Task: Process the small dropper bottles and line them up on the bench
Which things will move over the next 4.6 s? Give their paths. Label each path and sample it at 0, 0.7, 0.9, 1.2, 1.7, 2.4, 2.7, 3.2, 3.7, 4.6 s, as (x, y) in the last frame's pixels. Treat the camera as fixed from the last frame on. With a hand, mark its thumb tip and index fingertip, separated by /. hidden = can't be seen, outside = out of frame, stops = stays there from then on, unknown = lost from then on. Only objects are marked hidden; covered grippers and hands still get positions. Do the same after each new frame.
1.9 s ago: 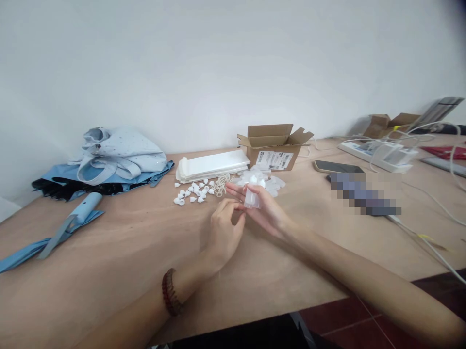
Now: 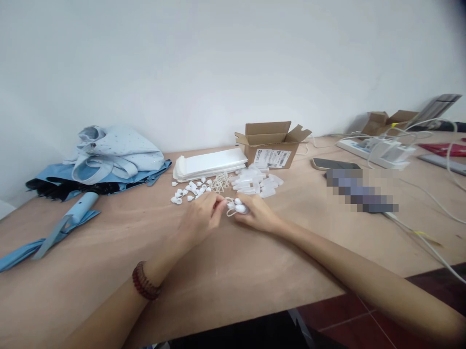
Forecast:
bunch of small white-tipped dropper bottles: (240, 207) (232, 206) (230, 212) (234, 207) (232, 211) (234, 209) (234, 210) (234, 209) (229, 213) (233, 214)
left hand: (225, 203)/(225, 207) (215, 189)/(211, 201) (232, 207)/(225, 216) (203, 181)/(207, 189) (225, 205)/(220, 219) (228, 212)/(228, 207) (228, 211)/(227, 209) (217, 195)/(216, 204) (229, 210)/(230, 208) (229, 205)/(222, 221)
right hand: (237, 214)/(240, 211) (233, 213)/(230, 208) (235, 215)/(230, 212) (233, 212)/(230, 207) (231, 217)/(223, 203) (229, 217)/(224, 203) (231, 218)/(225, 203) (240, 208)/(229, 197) (233, 210)/(224, 197) (233, 215)/(232, 207)

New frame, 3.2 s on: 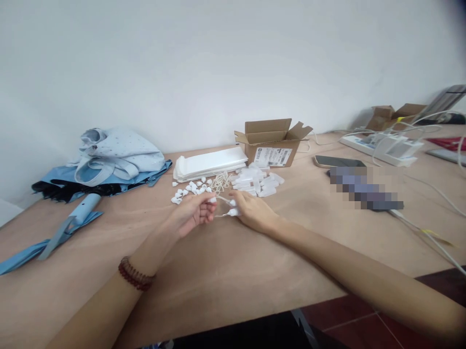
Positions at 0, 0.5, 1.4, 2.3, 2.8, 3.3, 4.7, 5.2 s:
bunch of small white-tipped dropper bottles: (234, 208) (229, 213) (233, 213) (234, 205) (235, 208) (233, 206) (236, 202) (247, 194)
left hand: (216, 195)/(216, 204) (228, 210)/(230, 207) (228, 205)/(221, 221) (231, 213)/(229, 209) (236, 208)/(234, 231) (237, 212)/(230, 221) (236, 214)/(232, 186) (236, 210)/(230, 223)
right hand: (240, 208)/(228, 197) (233, 210)/(224, 197) (233, 214)/(232, 207) (235, 211)/(234, 199) (233, 213)/(233, 203) (233, 212)/(233, 204) (241, 204)/(236, 196) (248, 191)/(244, 190)

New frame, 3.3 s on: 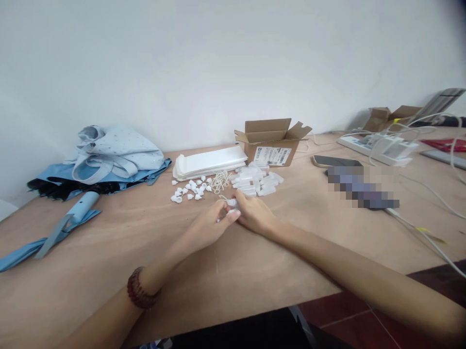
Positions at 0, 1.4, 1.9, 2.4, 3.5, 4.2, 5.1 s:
bunch of small white-tipped dropper bottles: (233, 205) (236, 200) (247, 193) (245, 189) (245, 189) (245, 189) hidden
left hand: (238, 210)/(230, 219) (237, 212)/(232, 185) (236, 209)/(231, 221) (227, 198)/(223, 213) (184, 175)/(188, 173) (176, 183)/(182, 180) (212, 187)/(213, 188)
right hand: (233, 210)/(233, 202) (241, 202)/(236, 194) (248, 189)/(244, 189) (252, 189)/(240, 185) (252, 182)/(258, 173) (252, 181)/(256, 171) (266, 188)/(268, 187)

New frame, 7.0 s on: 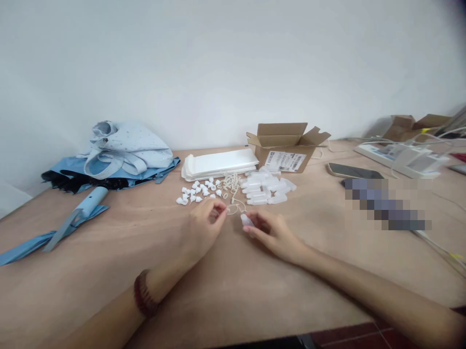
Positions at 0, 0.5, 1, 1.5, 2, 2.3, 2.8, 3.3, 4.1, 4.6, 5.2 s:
small translucent dropper bottle: (246, 221) (251, 229) (241, 233) (234, 219) (232, 231) (222, 232) (218, 231) (221, 231) (197, 243) (196, 241) (195, 245)
short cream string: hidden hidden hidden (218, 202) (223, 206) (216, 206) (222, 209) (221, 207) (204, 220) (205, 218) (208, 222)
left hand: (223, 212)/(225, 214) (212, 219)/(210, 220) (203, 206)/(201, 201) (209, 211)/(211, 209) (222, 223)/(225, 221) (214, 226)/(224, 220) (211, 231)/(222, 222) (215, 235)/(221, 224) (199, 253)/(206, 231) (198, 254)/(205, 228) (198, 263)/(207, 231)
right hand: (245, 230)/(244, 224) (249, 238)/(247, 233) (237, 239)/(236, 234) (232, 225)/(232, 222) (230, 236)/(227, 221) (218, 235)/(218, 219) (218, 232)/(219, 222) (220, 231)/(219, 223) (236, 225)/(230, 222) (250, 211)/(245, 213) (255, 208)/(250, 209)

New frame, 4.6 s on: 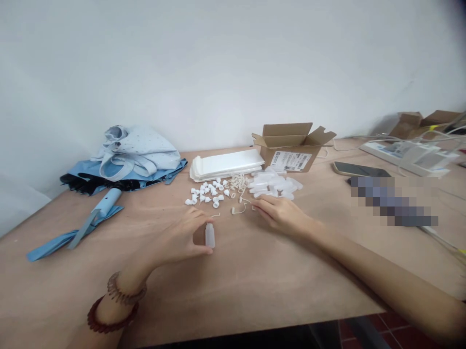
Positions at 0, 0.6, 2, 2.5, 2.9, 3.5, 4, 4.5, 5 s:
small translucent dropper bottle: (210, 236) (209, 239) (210, 248) (210, 248) (210, 248) (210, 248) (210, 248) (208, 237) (204, 232)
small translucent dropper bottle: hidden hidden (248, 212) (248, 215) (246, 213) (242, 229) (222, 234) (219, 239) (213, 234)
short cream string: hidden hidden (240, 197) (245, 198) (241, 198) (245, 201) (226, 213) (221, 217) (213, 215)
left hand: (211, 248)/(216, 224) (211, 256)/(218, 226) (239, 210)/(241, 210) (240, 212)/(241, 212) (238, 212)/(241, 210) (246, 239)/(249, 220) (224, 244)/(225, 227) (213, 254)/(217, 221) (207, 241)/(210, 220)
right hand: (258, 208)/(253, 210) (263, 204)/(257, 207) (253, 219)/(246, 206) (252, 222)/(243, 211) (251, 221)/(245, 209) (239, 223)/(242, 221) (236, 246)/(230, 230) (226, 260)/(217, 229) (215, 250)/(211, 226)

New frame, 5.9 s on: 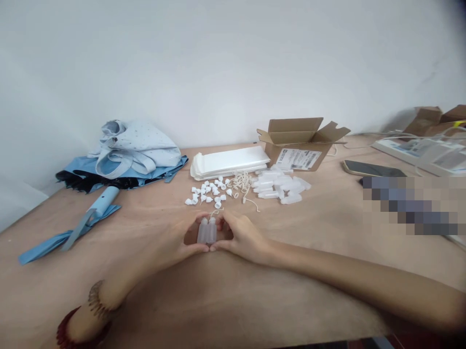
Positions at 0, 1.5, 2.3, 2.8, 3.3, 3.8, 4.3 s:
small translucent dropper bottle: (203, 232) (217, 224) stops
small translucent dropper bottle: (212, 232) hidden hidden hidden hidden hidden (221, 236)
small translucent dropper bottle: hidden (250, 217) (244, 224) (241, 224) (241, 227) (242, 230) (227, 234)
short cream string: hidden (229, 212) (243, 209) (237, 216) (235, 207) (244, 203) (232, 213)
left hand: (210, 246)/(211, 218) (232, 218)/(235, 219) (242, 223)/(244, 222) (238, 224)/(240, 223) (238, 226)/(238, 223) (241, 240)/(247, 220) (223, 243)/(229, 223)
right hand: (212, 251)/(218, 229) (251, 222)/(246, 216) (244, 232)/(237, 213) (243, 233)/(238, 225) (245, 230)/(237, 222) (244, 227)/(234, 223) (250, 227)/(240, 220)

